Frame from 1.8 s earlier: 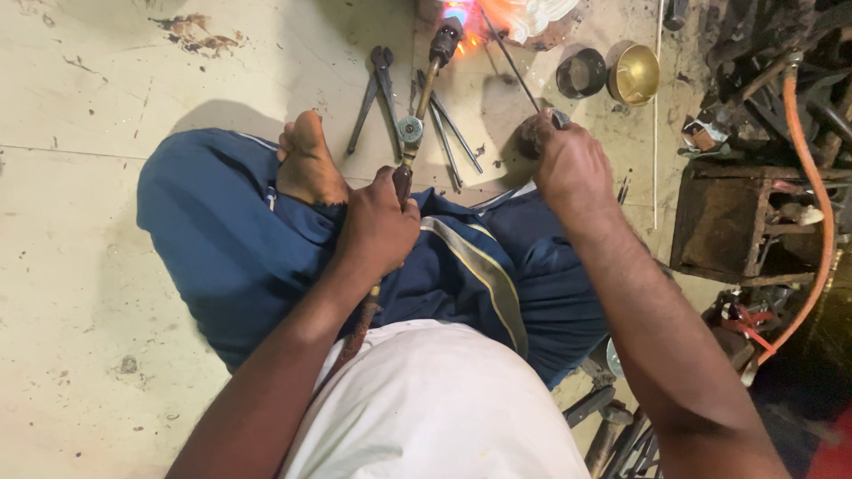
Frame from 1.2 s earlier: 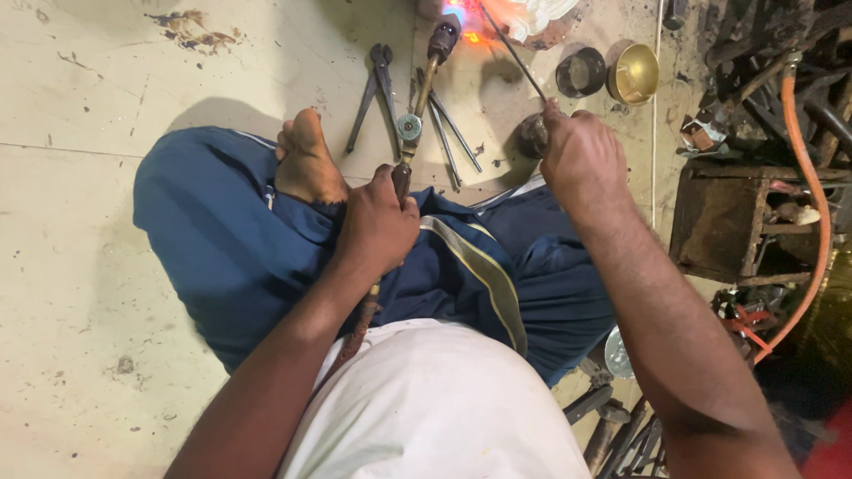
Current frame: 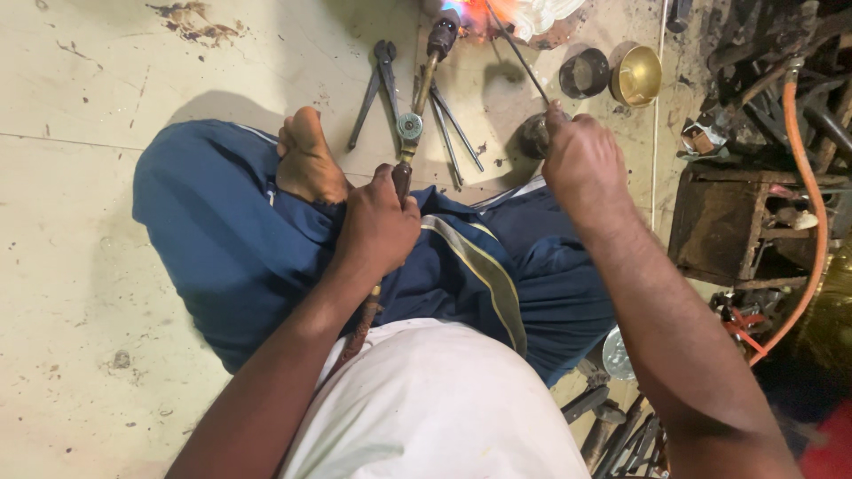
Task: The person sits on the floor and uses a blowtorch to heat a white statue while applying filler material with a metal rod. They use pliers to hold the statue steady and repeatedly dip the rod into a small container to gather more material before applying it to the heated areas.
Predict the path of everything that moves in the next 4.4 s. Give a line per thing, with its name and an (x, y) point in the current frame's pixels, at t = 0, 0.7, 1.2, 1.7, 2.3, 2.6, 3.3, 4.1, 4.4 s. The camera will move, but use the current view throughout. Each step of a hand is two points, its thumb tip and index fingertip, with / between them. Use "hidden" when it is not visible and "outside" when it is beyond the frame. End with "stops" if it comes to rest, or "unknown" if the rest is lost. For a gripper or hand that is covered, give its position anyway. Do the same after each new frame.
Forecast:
brass blowtorch: (410, 134) (411, 135) (411, 135) (408, 134) (246, 85) (242, 111) (270, 134) (341, 130) (341, 132)
thin dark metal rod: (530, 73) (530, 75) (530, 76) (529, 75) (538, 79) (540, 79) (544, 79) (543, 70) (543, 62)
left hand: (413, 197)/(395, 177) (413, 196)/(397, 178) (413, 196)/(396, 177) (412, 194)/(398, 179) (299, 177)/(286, 175) (290, 186)/(280, 187) (312, 195)/(300, 198) (365, 186)/(351, 184) (364, 188)/(349, 187)
right hand: (558, 125)/(549, 110) (556, 124)/(550, 110) (554, 124)/(551, 110) (555, 127)/(548, 111) (575, 137)/(561, 105) (581, 152)/(567, 108) (587, 158)/(574, 106) (588, 145)/(578, 96) (589, 135)/(583, 85)

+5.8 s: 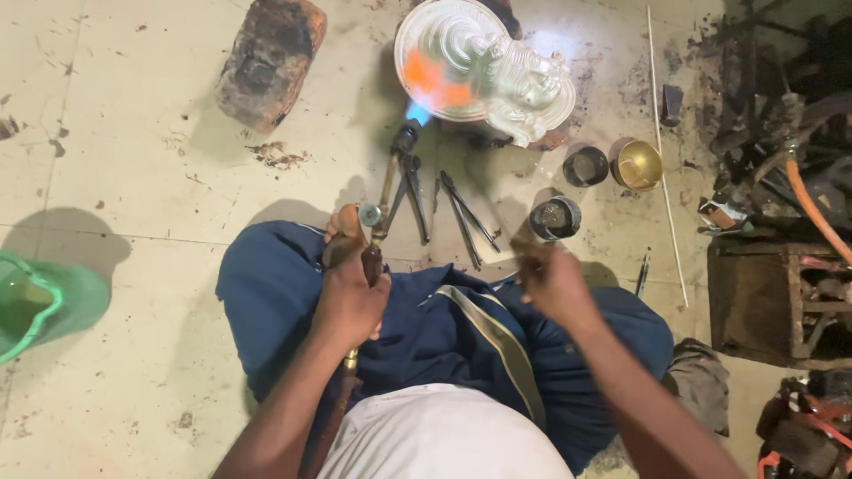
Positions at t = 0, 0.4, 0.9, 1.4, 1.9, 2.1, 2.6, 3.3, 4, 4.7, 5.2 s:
brass blowtorch: (379, 224) (363, 191) (437, 210) (351, 212) (321, 203) (324, 207) (336, 188) (355, 206) (356, 201) (351, 200) (343, 125)
thin dark metal rod: (507, 226) (454, 219) (460, 230) (465, 241) stops
left hand: (386, 273)/(379, 267) (380, 255)/(371, 252) (430, 288)/(419, 293) (371, 270)/(366, 265) (343, 258)/(336, 259) (342, 261)/(334, 265) (351, 256)/(344, 249) (367, 271)/(361, 266) (371, 259)/(364, 252) (373, 256)/(368, 251) (362, 183)/(359, 181)
right hand: (527, 265)/(515, 244) (466, 263)/(467, 234) (415, 247)/(411, 215) (472, 207)/(471, 180) (469, 239)/(477, 223) (473, 244)/(484, 229) (487, 441)/(492, 456) outside (514, 387)/(498, 383) (474, 260)/(481, 225) (486, 242)/(487, 223)

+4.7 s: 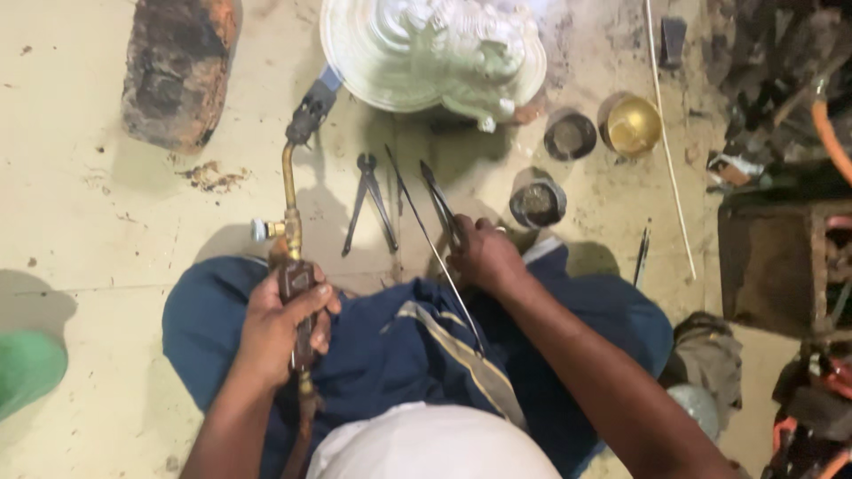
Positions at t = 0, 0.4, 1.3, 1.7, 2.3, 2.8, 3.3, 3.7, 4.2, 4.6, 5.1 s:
brass blowtorch: (293, 229) (267, 143) (303, 120) (277, 123) (302, 122) (303, 120) (303, 118) (301, 118) (300, 119) (299, 121) (299, 132)
long pointed metal tongs: (443, 210) (448, 199) (470, 171) (457, 183) (451, 111) (438, 90) (417, 146) (445, 105) (464, 102) (455, 74) (475, 145)
left hand: (327, 289)/(323, 282) (300, 210)/(298, 207) (323, 186)/(324, 180) (307, 176)/(303, 173) (325, 183)/(324, 178) (327, 182)/(326, 176) (325, 182)/(325, 173) (324, 178)/(325, 173) (323, 181)/(322, 173) (321, 181)/(323, 173) (323, 189)/(321, 181)
right hand: (455, 256)/(458, 216) (467, 233)/(466, 211) (509, 159)/(500, 158) (494, 173)/(480, 173) (492, 86)/(480, 96) (501, 63)/(478, 82) (467, 96)/(440, 123) (484, 92)/(446, 119) (490, 52)/(474, 72) (508, 54)/(488, 59) (537, 173)/(526, 153)

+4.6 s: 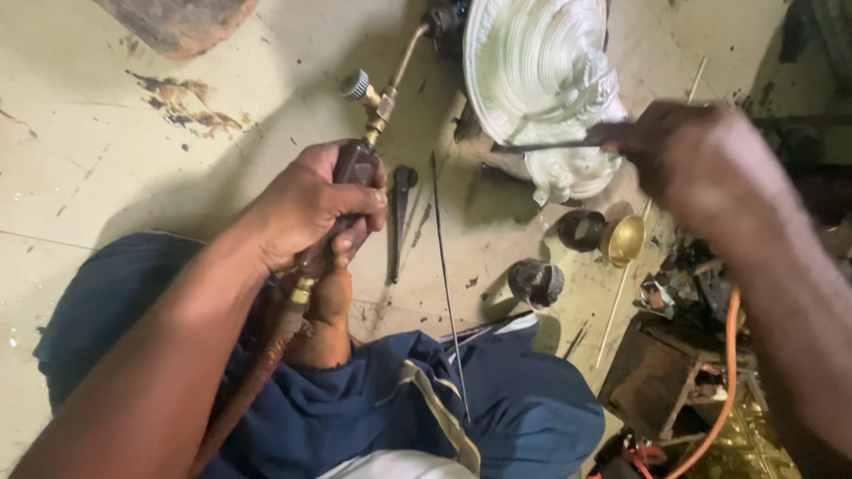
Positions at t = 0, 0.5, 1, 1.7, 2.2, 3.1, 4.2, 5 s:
brass blowtorch: (383, 108) (367, 114) (357, 145) (327, 101) (287, 105) (164, 208) (174, 222) (172, 219)
long pointed metal tongs: (562, 144) (539, 220) (483, 282) (445, 262) stops
small metal tweezers: (576, 339) (576, 339) (576, 339) (576, 339) (582, 357) (554, 306) (535, 270) (542, 284)
left hand: (380, 200)/(378, 185) (368, 202)/(365, 187) (349, 231)/(346, 216) (330, 191)/(323, 177) (282, 188)/(281, 177) (163, 302)/(171, 291) (173, 322)/(193, 296) (170, 322)/(191, 294)
right hand: (626, 160)/(599, 148) (578, 274)/(577, 250) (497, 327)/(505, 306) (447, 318)/(456, 279) (583, 371)/(589, 359) (585, 352)/(585, 331) (574, 306)/(567, 304) (584, 321)/(578, 307)

